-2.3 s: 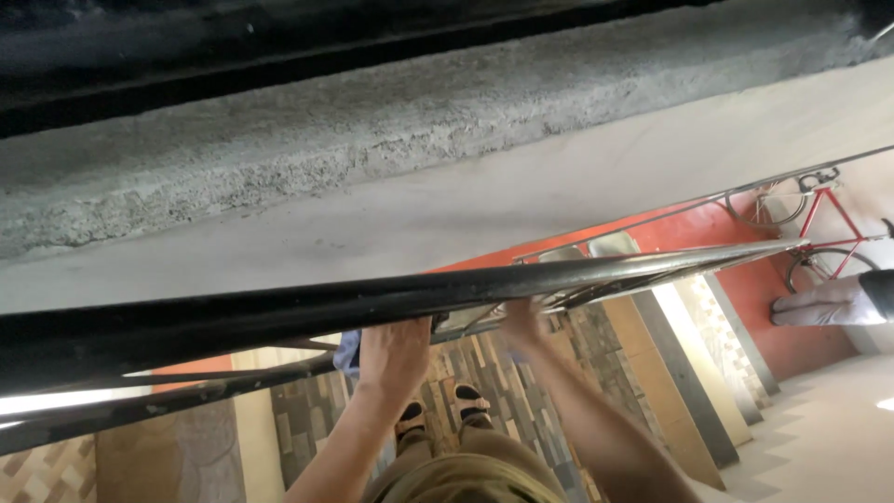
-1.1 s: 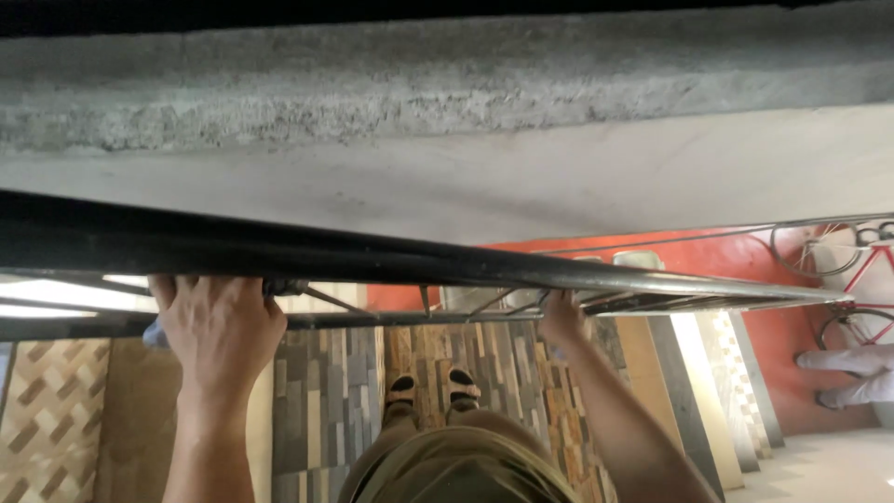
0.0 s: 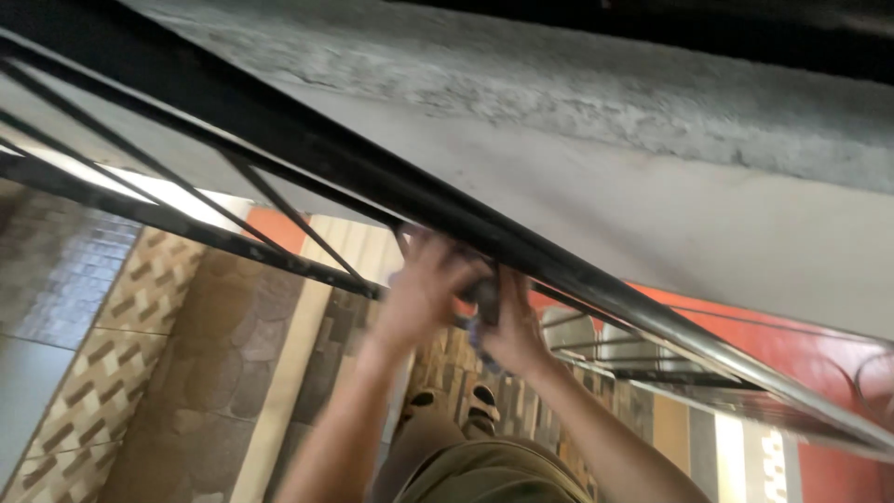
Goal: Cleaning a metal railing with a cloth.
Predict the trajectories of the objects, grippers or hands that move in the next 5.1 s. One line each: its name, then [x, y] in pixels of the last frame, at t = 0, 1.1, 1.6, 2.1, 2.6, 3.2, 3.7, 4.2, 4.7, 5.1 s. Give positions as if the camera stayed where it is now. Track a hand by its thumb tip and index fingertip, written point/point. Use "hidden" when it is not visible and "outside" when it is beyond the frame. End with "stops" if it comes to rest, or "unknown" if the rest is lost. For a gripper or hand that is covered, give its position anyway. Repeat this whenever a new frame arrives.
grey-blue cloth: [416, 240] [309, 267] outside [222, 223] [203, 179] [346, 410] [393, 214] [399, 363] [385, 250] [409, 195]
blue-grey cloth: [483, 319] [303, 161] [174, 135] [178, 140] [157, 135] [322, 188] [479, 250] [514, 261] [532, 234] [538, 300]
left hand: [442, 286]/[477, 266] [325, 272]/[315, 254] outside [249, 228]/[223, 224] [201, 193]/[186, 153] [346, 384]/[338, 369] [427, 245]/[379, 205] [401, 346]/[390, 338] [371, 279]/[351, 248] [427, 206]/[407, 192]
right hand: [483, 323]/[498, 265] [298, 192]/[314, 124] [172, 161]/[170, 88] [171, 143]/[176, 107] [165, 156]/[170, 110] [314, 190]/[327, 157] [473, 253]/[486, 225] [492, 267]/[509, 247] [512, 236]/[534, 203] [556, 280]/[536, 279]

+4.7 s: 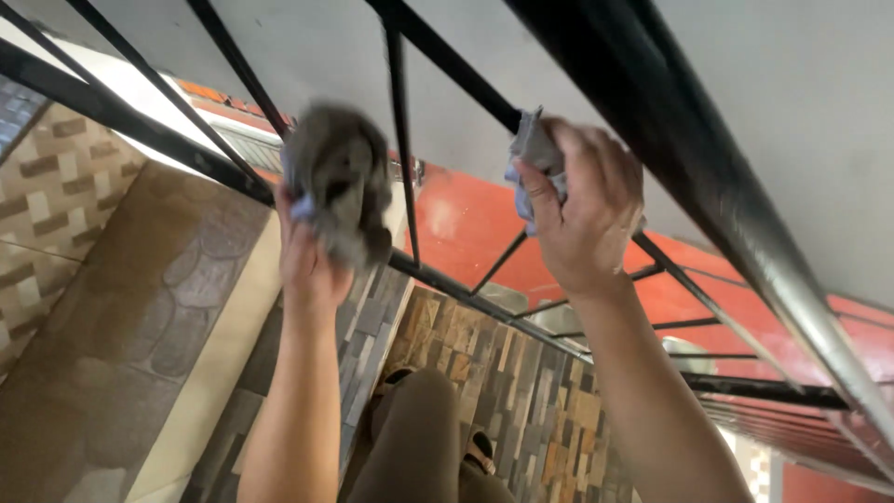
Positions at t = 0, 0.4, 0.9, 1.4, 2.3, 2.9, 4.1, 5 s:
grey-blue cloth: [339, 182] [379, 105] [369, 61] [177, 205] [102, 159] outside outside [120, 90]
blue-grey cloth: [538, 168] [521, 278] [461, 259] [368, 227] [47, 96] [104, 99] [122, 105] [234, 161]
left hand: [313, 215]/[294, 169] [402, 126]/[378, 101] [307, 44]/[305, 10] [222, 196]/[166, 146] [112, 140]/[107, 121] [19, 90]/outside outside [132, 102]/[136, 101]
right hand: [510, 163]/[547, 126] [549, 254]/[522, 255] [489, 259]/[467, 253] [372, 261]/[384, 236] [47, 142]/[54, 89] [117, 134]/[106, 77] [125, 133]/[131, 88] [235, 193]/[230, 136]

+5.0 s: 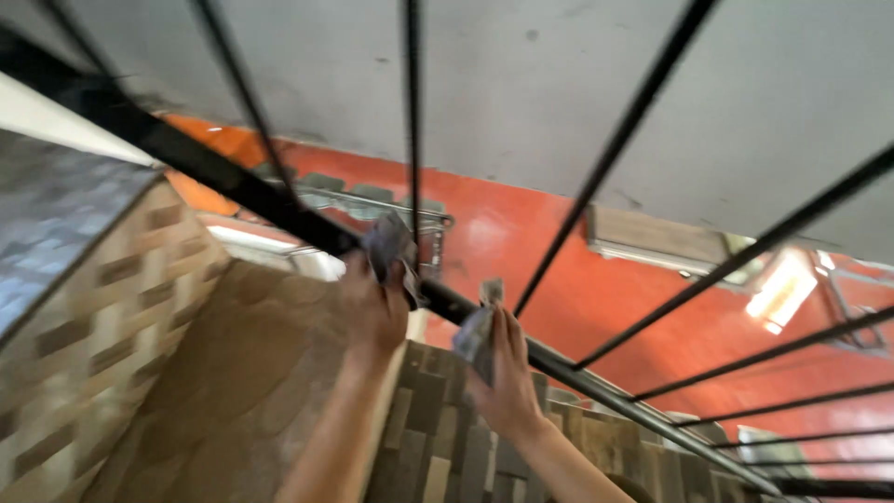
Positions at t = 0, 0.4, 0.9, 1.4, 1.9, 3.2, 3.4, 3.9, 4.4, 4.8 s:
grey-blue cloth: [391, 251] [457, 312] [454, 307] [464, 301] [480, 384] [468, 384] [466, 383] [580, 429] [557, 439] [587, 446]
blue-grey cloth: [479, 330] [468, 347] [565, 419] [536, 398] [530, 402] [545, 427] [568, 464] [632, 478] [590, 463] [595, 468]
left hand: [408, 265]/[394, 263] [464, 315]/[453, 304] [464, 307]/[446, 299] [469, 308]/[458, 296] [518, 391]/[532, 362] [532, 410]/[513, 404] [526, 408]/[513, 393] [575, 469]/[580, 408] [568, 456]/[571, 432] [579, 446]/[576, 436]
right hand: [462, 366]/[490, 304] [459, 387]/[485, 336] [579, 418]/[565, 398] [515, 424]/[539, 385] [516, 435]/[542, 390] [552, 471]/[559, 410] outside/[581, 448] [590, 480]/[622, 467] [581, 476]/[586, 440] [592, 487]/[597, 451]

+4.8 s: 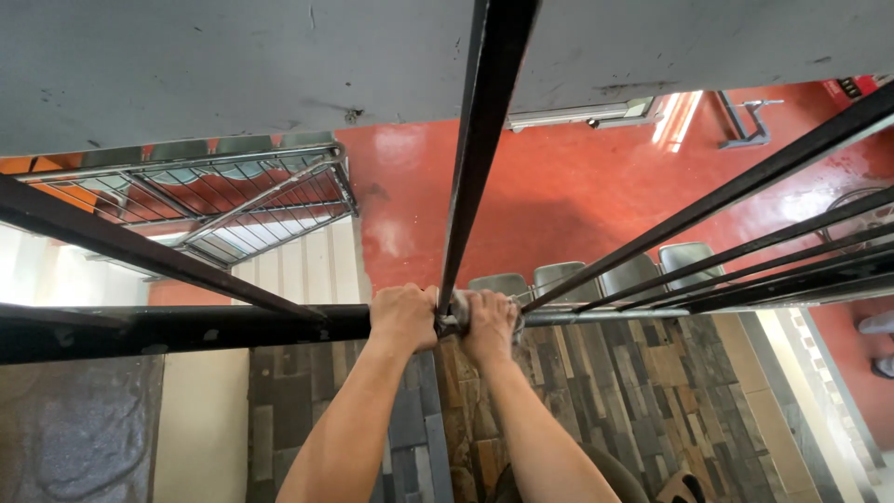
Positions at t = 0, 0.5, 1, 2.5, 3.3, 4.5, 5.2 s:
grey-blue cloth: [433, 313] [426, 320] [405, 319] [404, 323] [407, 329] [432, 328] [432, 327]
blue-grey cloth: [468, 313] [461, 314] [451, 323] [454, 328] [448, 335] [489, 181] [431, 187]
right hand: [468, 332]/[466, 296] [457, 342]/[459, 300] [451, 345]/[449, 294] [454, 355]/[455, 301] [441, 356]/[442, 305] [412, 244]/[507, 187] [394, 225]/[425, 186]

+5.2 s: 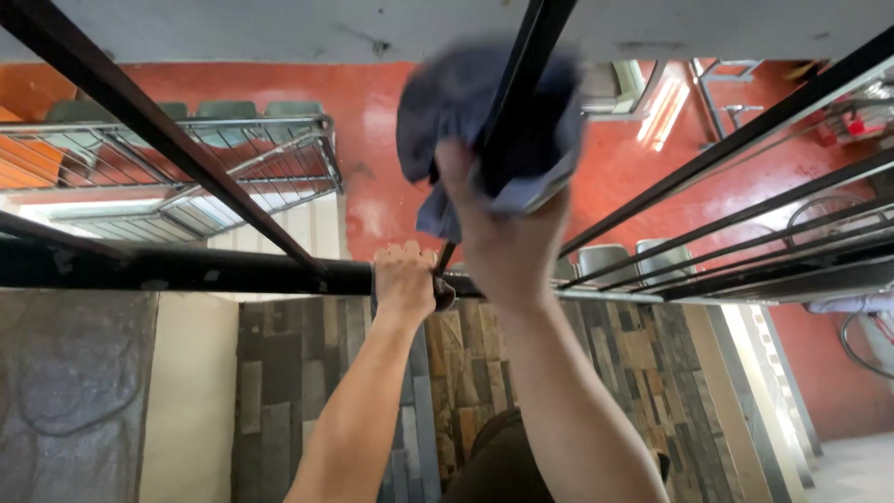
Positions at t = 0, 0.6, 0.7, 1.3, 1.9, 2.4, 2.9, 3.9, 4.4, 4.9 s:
grey-blue cloth: [436, 289] [403, 297] [412, 326] [201, 166] [167, 123] [252, 278] outside [90, 231] [452, 282] [454, 282]
blue-grey cloth: [489, 129] [431, 242] [442, 249] [476, 164] [446, 236] [370, 256] [32, 103] [297, 224] [527, 266] [573, 177]
left hand: [419, 280]/[421, 262] [415, 312]/[421, 275] [399, 346]/[395, 297] [263, 187]/[224, 165] [245, 141]/[66, 143] [282, 281]/[211, 259] outside [146, 245]/[22, 236] [452, 300]/[449, 261] [445, 275]/[447, 259]
right hand: [444, 167]/[483, 128] [419, 247]/[439, 223] [419, 265]/[447, 251] [420, 163]/[516, 139] [422, 221]/[459, 220] [319, 273]/[364, 231] outside/[50, 64] [289, 247]/[307, 209] [506, 253]/[531, 250] [515, 172]/[591, 161]

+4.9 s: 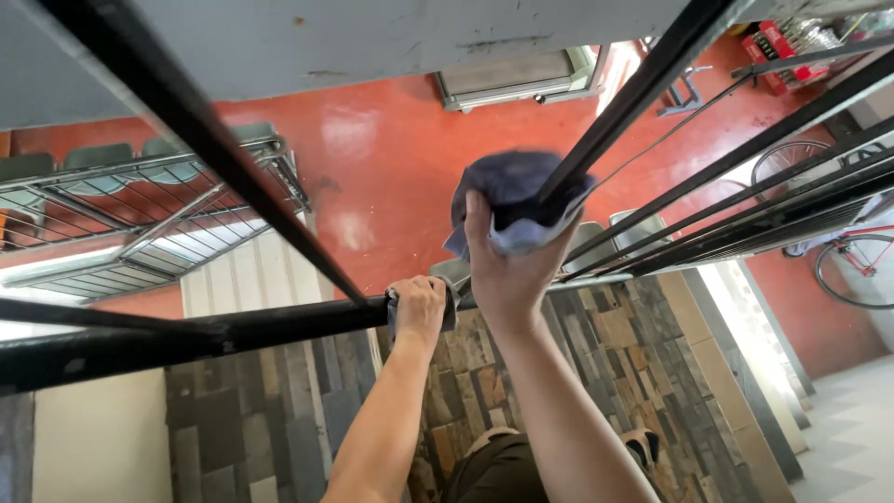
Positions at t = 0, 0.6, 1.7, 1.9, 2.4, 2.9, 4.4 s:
grey-blue cloth: [433, 300] [390, 296] [392, 301] [414, 294] [396, 306] [421, 300] [440, 311]
blue-grey cloth: [517, 200] [455, 280] [456, 278] [492, 234] [461, 291] [536, 240] [526, 295]
left hand: [423, 295]/[422, 278] [423, 297]/[410, 291] [423, 283]/[417, 278] [421, 290]/[416, 281] [424, 286]/[418, 283] [426, 293]/[423, 282] [470, 337]/[445, 305]
right hand: [454, 203]/[532, 181] [437, 293]/[449, 268] [444, 282]/[477, 248] [469, 261]/[476, 257] [436, 308]/[468, 287] [499, 274]/[508, 243] [494, 316]/[519, 274]

